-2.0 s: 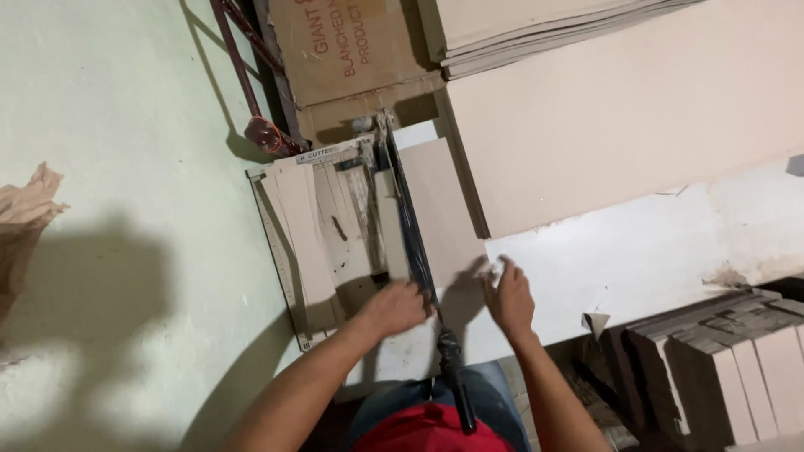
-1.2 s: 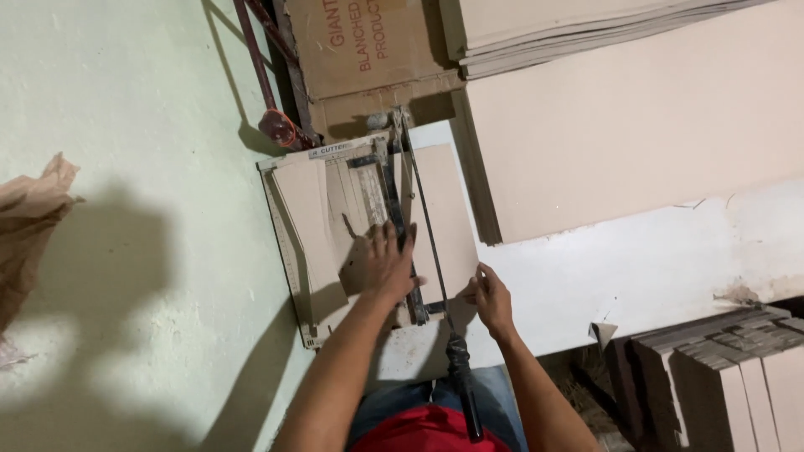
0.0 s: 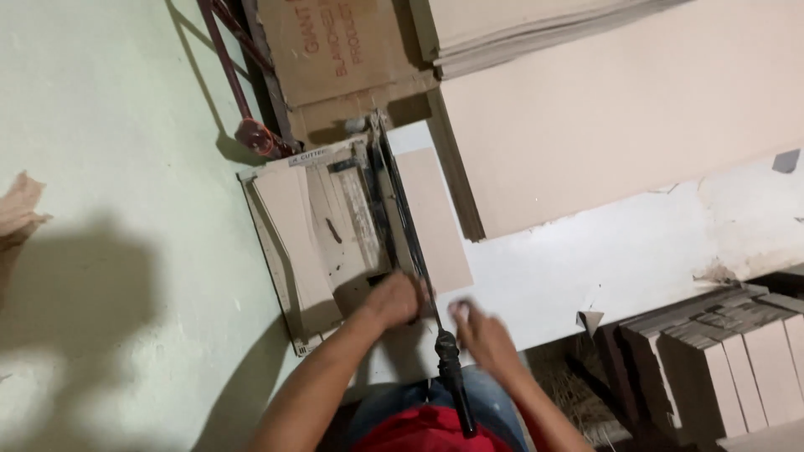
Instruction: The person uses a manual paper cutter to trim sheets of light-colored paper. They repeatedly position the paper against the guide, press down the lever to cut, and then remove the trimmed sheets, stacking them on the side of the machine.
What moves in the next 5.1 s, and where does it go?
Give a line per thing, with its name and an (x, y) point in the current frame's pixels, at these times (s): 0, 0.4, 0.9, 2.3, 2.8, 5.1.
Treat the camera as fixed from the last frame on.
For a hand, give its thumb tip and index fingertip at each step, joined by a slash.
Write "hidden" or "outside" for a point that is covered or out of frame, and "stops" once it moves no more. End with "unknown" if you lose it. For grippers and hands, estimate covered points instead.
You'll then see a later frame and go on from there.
short beige paper sheet: (435, 220) (433, 218) (412, 223) (429, 218) (420, 213) (368, 238)
beige paper strip: (400, 232) (307, 237) (302, 236) hidden hidden hidden
beige paper strip: hidden hidden hidden (404, 230) (307, 230) hidden
left hand: (413, 292)/(411, 302) (344, 309)/(346, 301) (402, 275)/(396, 236) (421, 305)/(420, 307) (340, 297)/(353, 281) (409, 306)/(418, 303)
right hand: (449, 311)/(451, 306) (449, 274)/(470, 244) (441, 262)/(444, 248) (457, 292)/(459, 290) (431, 269)/(454, 252) (436, 370)/(442, 323)

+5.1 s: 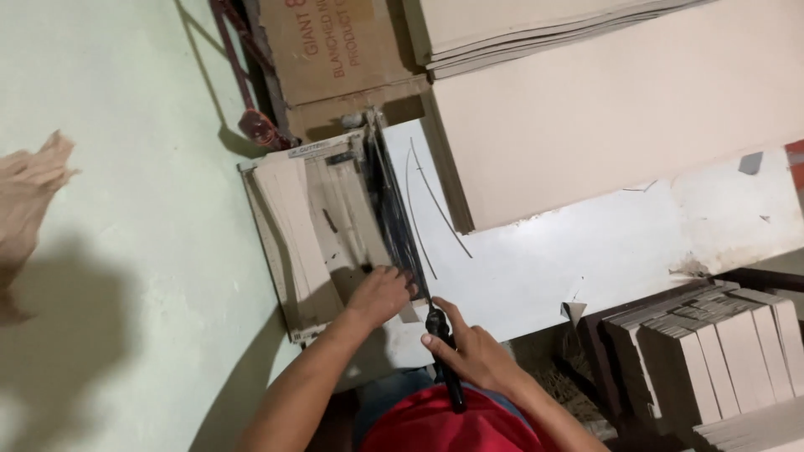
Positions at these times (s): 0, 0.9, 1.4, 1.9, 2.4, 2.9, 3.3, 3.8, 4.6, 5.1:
paper cutter lever with black handle: (426, 289) (427, 270) (427, 270) (427, 270) (427, 270) (427, 270) (427, 270) (427, 270) (427, 270) (421, 262)
long beige paper sheet: (626, 116) (626, 116) (655, 88) (664, 80) (673, 75) (672, 88) (635, 146) (588, 183) (557, 166) (548, 162)
left hand: (400, 294)/(409, 292) (328, 266)/(291, 235) (486, 209)/(464, 193) (486, 199)/(471, 196) (500, 192)/(477, 179) (513, 187)/(499, 181) (474, 242)/(467, 225) (382, 301)/(380, 291) (401, 253)/(385, 205) (394, 256)/(386, 203)
right hand: (426, 340)/(432, 301) (533, 243)/(541, 239) (550, 197)/(552, 208) (538, 205)/(536, 212) (538, 205)/(543, 212) (563, 191)/(553, 216) (583, 238)/(590, 256) (492, 271)/(490, 284) (468, 273)/(469, 283) (432, 339)/(437, 302)

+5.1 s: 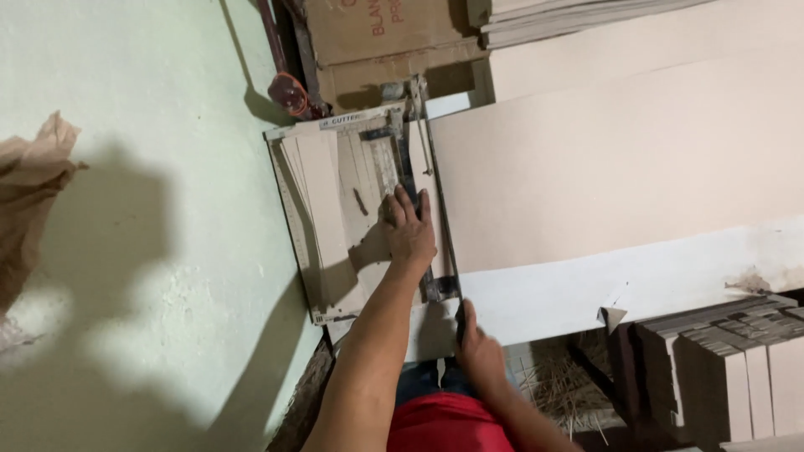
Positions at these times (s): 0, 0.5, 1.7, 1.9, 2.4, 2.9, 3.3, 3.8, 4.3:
paper cutter lever with black handle: (455, 257) (459, 289) (459, 289) (459, 289) (459, 289) (459, 289) (459, 289) (448, 258) (460, 288)
long beige paper sheet: (622, 163) (614, 162) (614, 162) (636, 172) (645, 183) (632, 185) (628, 182) (631, 177) (653, 178)
beige paper strip: (427, 188) (430, 215) (314, 200) (317, 202) hidden hidden hidden hidden hidden
left hand: (426, 249)/(422, 191) (448, 278)/(440, 289) (354, 250)/(329, 214) (340, 250)/(307, 213) (422, 257)/(408, 210) (435, 261)/(418, 218) (431, 265)/(420, 208) (423, 267)/(420, 206) (418, 250)/(434, 256)
right hand: (459, 339)/(467, 301) (494, 299)/(481, 288) (501, 241)/(499, 248) (548, 256)/(555, 269) (510, 267)/(503, 279) (513, 275)/(509, 283) (503, 273)/(498, 287) (451, 337)/(463, 304) (516, 294)/(508, 302)

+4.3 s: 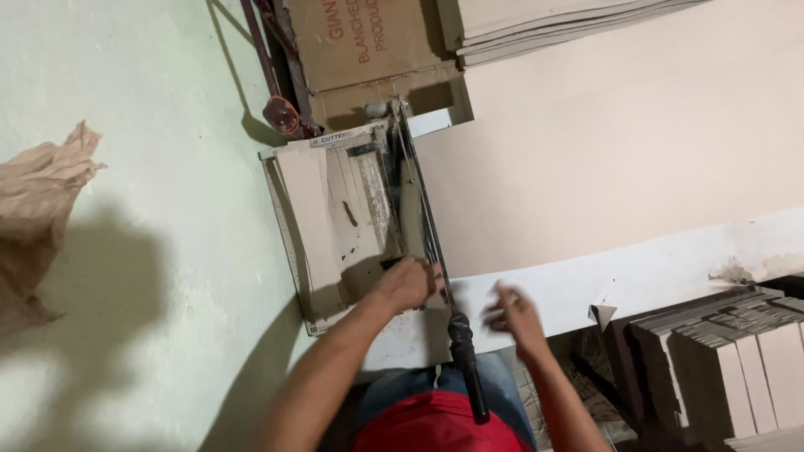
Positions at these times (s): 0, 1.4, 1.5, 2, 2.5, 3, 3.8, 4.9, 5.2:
paper cutter lever with black handle: (448, 289) (439, 262) (440, 266) (448, 294) (448, 294) (448, 286) (446, 290) stops
long beige paper sheet: (616, 173) (600, 170) (608, 172) (608, 172) (604, 186) (595, 176) (608, 174) (606, 189) (588, 178)
beige paper strip: hidden (411, 201) (412, 202) (371, 228) hidden hidden hidden hidden hidden
left hand: (409, 257)/(426, 264) (418, 268)/(408, 210) (420, 268)/(408, 210) (401, 299)/(393, 305) (392, 272)/(395, 246) (422, 266)/(406, 211) (439, 261)/(431, 261) (402, 269)/(399, 238) (424, 271)/(410, 217)
right hand: (501, 290)/(495, 301) (450, 345)/(455, 307) (453, 344)/(454, 305) (525, 258)/(540, 268) (505, 268)/(506, 280) (456, 313)/(468, 293) (467, 323)/(465, 307) (498, 278)/(494, 293) (491, 264)/(483, 283)

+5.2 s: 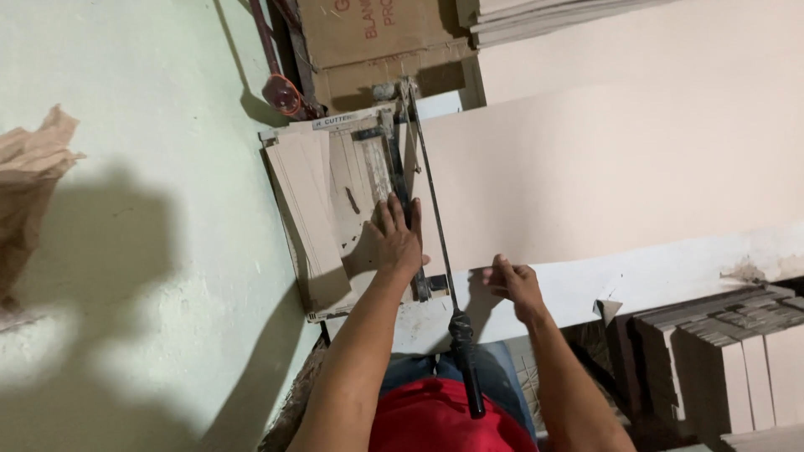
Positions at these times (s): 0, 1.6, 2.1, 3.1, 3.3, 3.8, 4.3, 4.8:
paper cutter lever with black handle: (451, 279) (451, 279) (451, 279) (444, 257) (451, 279) (450, 282) (450, 282) (445, 258)
long beige paper sheet: (609, 169) (630, 172) (613, 192) (618, 176) (619, 168) (626, 181) (604, 178) (606, 167)
beige paper strip: hidden (401, 219) (312, 207) hidden hidden hidden hidden hidden
beige paper strip: hidden hidden hidden hidden (421, 192) (315, 199) hidden hidden
left hand: (429, 259)/(416, 202) (412, 301)/(408, 306) (359, 270)/(364, 266) (422, 255)/(419, 197) (433, 254)/(436, 242) (339, 275)/(348, 269) (432, 257)/(416, 204) (416, 254)/(418, 200)
right hand: (498, 253)/(488, 273) (527, 261)/(537, 269) (504, 270)/(497, 279) (443, 340)/(461, 301) (458, 337)/(470, 298) (540, 254)/(538, 265) (497, 263)/(490, 275) (449, 343)/(463, 301)

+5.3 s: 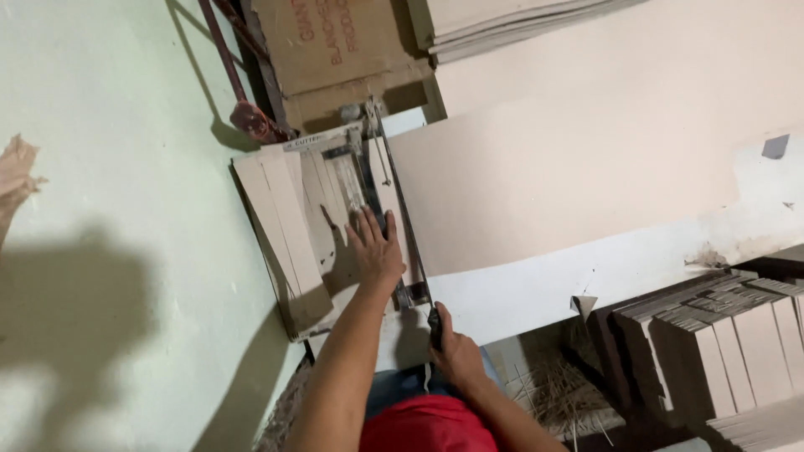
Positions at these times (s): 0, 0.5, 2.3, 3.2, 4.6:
paper cutter lever with black handle: (421, 264) (429, 294) stops
long beige paper sheet: (565, 173) (565, 180) (565, 180) (537, 183) (553, 187)
beige paper strip: (391, 205) (324, 228) hidden hidden hidden
left hand: (405, 273)/(393, 216) (369, 307)/(363, 313) (398, 288)/(402, 291) (410, 270)/(388, 227) (311, 310)/(319, 299)
right hand: (430, 351)/(440, 309) (497, 271)/(502, 275) (471, 306)/(460, 311) (478, 265)/(471, 281) (513, 254)/(512, 265)

